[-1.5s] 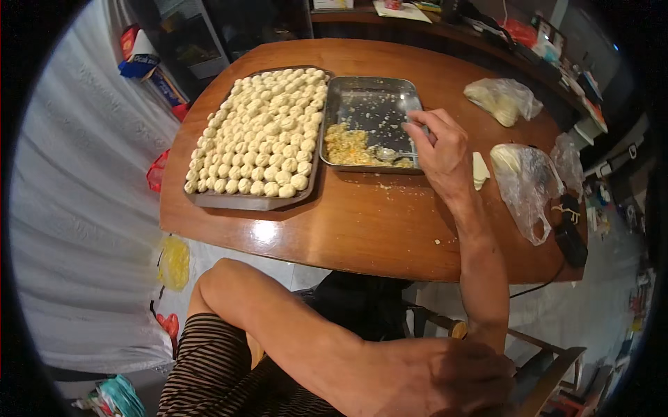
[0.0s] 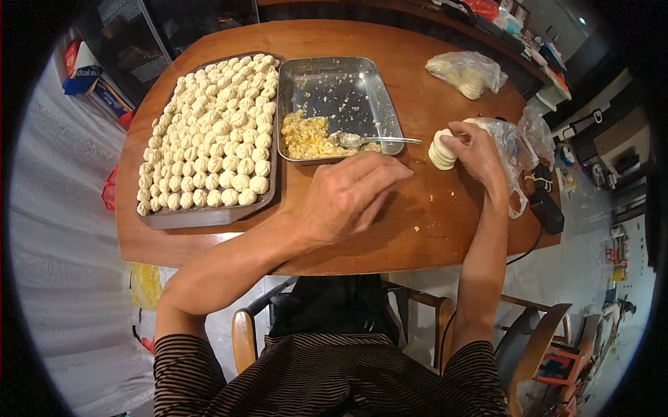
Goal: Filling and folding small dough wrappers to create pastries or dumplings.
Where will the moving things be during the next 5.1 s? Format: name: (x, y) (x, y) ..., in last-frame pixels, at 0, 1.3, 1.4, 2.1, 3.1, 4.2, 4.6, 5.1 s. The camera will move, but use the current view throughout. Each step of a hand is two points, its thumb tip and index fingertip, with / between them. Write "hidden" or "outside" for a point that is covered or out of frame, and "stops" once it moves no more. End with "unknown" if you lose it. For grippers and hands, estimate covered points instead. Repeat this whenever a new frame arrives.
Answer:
round dough wrapper: (445, 142) (438, 142) (426, 151) (371, 153) (273, 87) (264, 86) (260, 82) (260, 81)
metal spoon: (374, 140) (374, 140) (374, 140) hidden (355, 122) (324, 79) (314, 74) (316, 82)
left hand: (388, 185)/(406, 172) (395, 188)/(395, 141) (392, 171)/(379, 122) (376, 150)/(375, 138) (277, 80)/(275, 71) (274, 79)/(273, 71) (265, 76)/(264, 69) (267, 74)/(265, 66)
right hand: (446, 137)/(454, 128) (444, 126)/(438, 113) (432, 131)/(423, 116) (389, 142)/(383, 124) (368, 101)/(374, 108) (346, 69)/(346, 77) (331, 68)/(331, 71) (333, 71)/(334, 74)

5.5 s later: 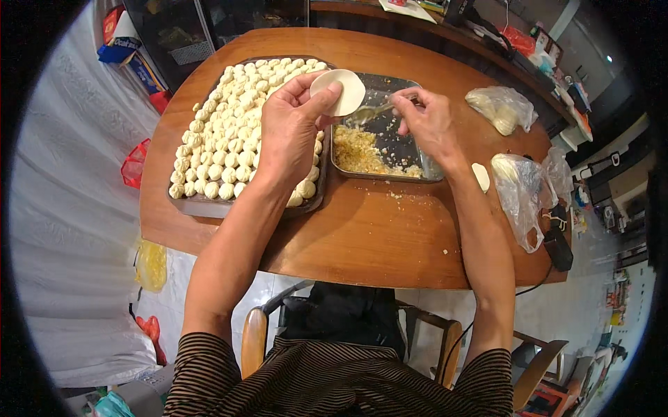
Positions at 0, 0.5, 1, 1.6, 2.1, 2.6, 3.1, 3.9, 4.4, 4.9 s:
round dough wrapper: (338, 92) (333, 92) (340, 94) (341, 98) (340, 102) (349, 111) (374, 135) (370, 131) (362, 119) (361, 119)
metal spoon: (378, 109) (377, 87) (374, 109) (402, 122) (404, 129) (427, 124) (420, 125) (419, 129) (416, 132) (406, 138)
left hand: (338, 85)/(333, 76) (335, 85)/(330, 77) (340, 87)/(336, 78) (341, 90)/(337, 82) (342, 93)/(345, 90) (344, 105)/(350, 103) (362, 120)/(372, 124) (361, 123)/(371, 125) (369, 120)/(370, 111) (369, 119)/(368, 111)
right hand: (398, 96)/(394, 100) (390, 80)/(387, 84) (386, 101)/(383, 103) (418, 111)/(414, 115) (417, 114)/(413, 123) (458, 114)/(451, 121) (447, 120)/(439, 120) (439, 134)/(438, 129) (431, 126)/(426, 126) (424, 129)/(418, 137)

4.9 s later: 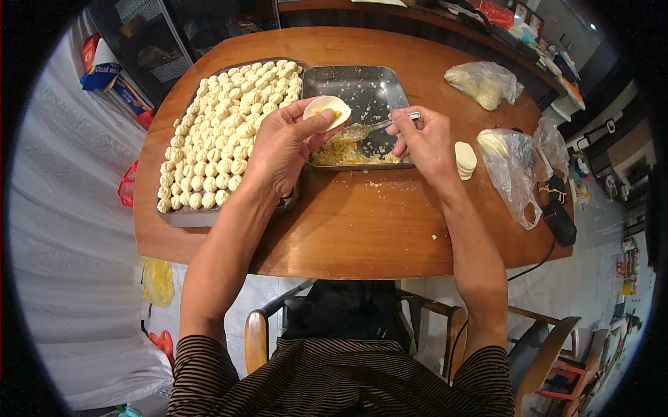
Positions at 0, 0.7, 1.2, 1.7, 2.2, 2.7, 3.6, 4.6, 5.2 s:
round dough wrapper: (327, 113) (333, 120) (338, 126) (339, 130) (338, 126) (340, 127) (333, 122) (332, 122) (340, 129)
metal spoon: (380, 125) (402, 96) (379, 118) (377, 120) (393, 111) (398, 109) (385, 128) (404, 105) (383, 114)
left hand: (333, 111)/(335, 103) (330, 113)/(337, 112) (337, 113)/(345, 117) (337, 123)/(346, 119) (332, 120)/(341, 114) (340, 127)/(346, 118) (325, 111)/(338, 111) (316, 110)/(332, 112) (337, 119)/(345, 117)
right hand: (396, 113)/(392, 122) (435, 90)/(427, 93) (399, 117)/(397, 116) (396, 125)/(396, 121) (419, 111)/(413, 109) (421, 105)/(418, 105) (399, 114)/(396, 119) (433, 93)/(425, 98) (404, 112)/(400, 110)

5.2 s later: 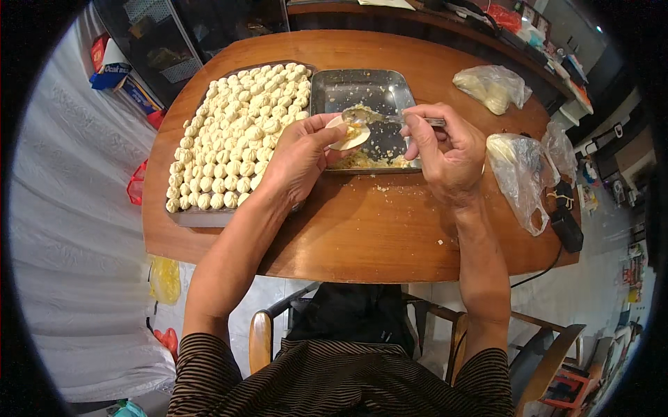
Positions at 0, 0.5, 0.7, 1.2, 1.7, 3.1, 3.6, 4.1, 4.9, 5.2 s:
round dough wrapper: (349, 132) (347, 132) (348, 134) (360, 145) (370, 148) (372, 154) (368, 150) (363, 148) stops
metal spoon: (390, 119) (413, 116) (408, 136) (411, 152) (451, 149) stops
left hand: (345, 122)/(353, 121) (353, 126)/(355, 123) (355, 130)/(357, 124) (353, 129)/(368, 132) (361, 141)/(375, 134) (364, 136)/(378, 138) (364, 143)/(374, 137) (362, 141)/(368, 136) (365, 143)/(369, 142) (361, 138)/(364, 136)
right hand: (411, 117)/(408, 114) (435, 101)/(430, 106) (422, 114)/(420, 124) (433, 135)/(441, 144) (412, 134)/(412, 144) (399, 132)/(400, 132) (385, 152)/(390, 155) (382, 149)/(386, 146) (379, 144)/(382, 136) (381, 143)/(384, 140)

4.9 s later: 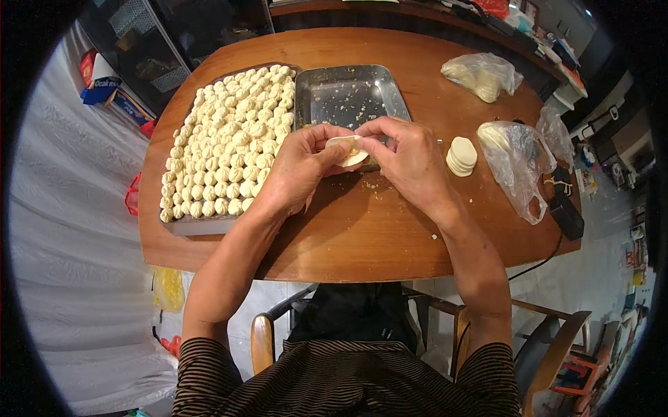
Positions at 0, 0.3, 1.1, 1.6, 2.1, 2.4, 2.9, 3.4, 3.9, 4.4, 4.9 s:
left hand: (349, 141)/(354, 139) (345, 137)/(348, 134) (346, 140)/(348, 137) (344, 136)/(345, 136) (346, 137)/(349, 137) (343, 133)/(348, 130) stops

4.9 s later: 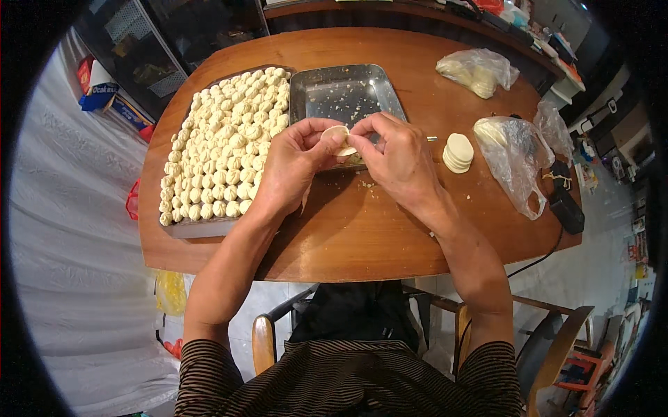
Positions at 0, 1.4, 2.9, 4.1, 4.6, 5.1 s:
round dough wrapper: (338, 141) (340, 139) (350, 126) (348, 121) (347, 122) (340, 120)
left hand: (340, 132)/(342, 130) (336, 132)/(339, 129) (331, 128)/(343, 116) (330, 126)/(325, 109) (344, 140)/(337, 109) (341, 132)/(336, 111)
right hand: (355, 137)/(362, 135) (356, 136)/(359, 133) (363, 123)/(366, 129) (365, 118)/(364, 123) (363, 119)/(363, 124) (358, 126)/(360, 127)

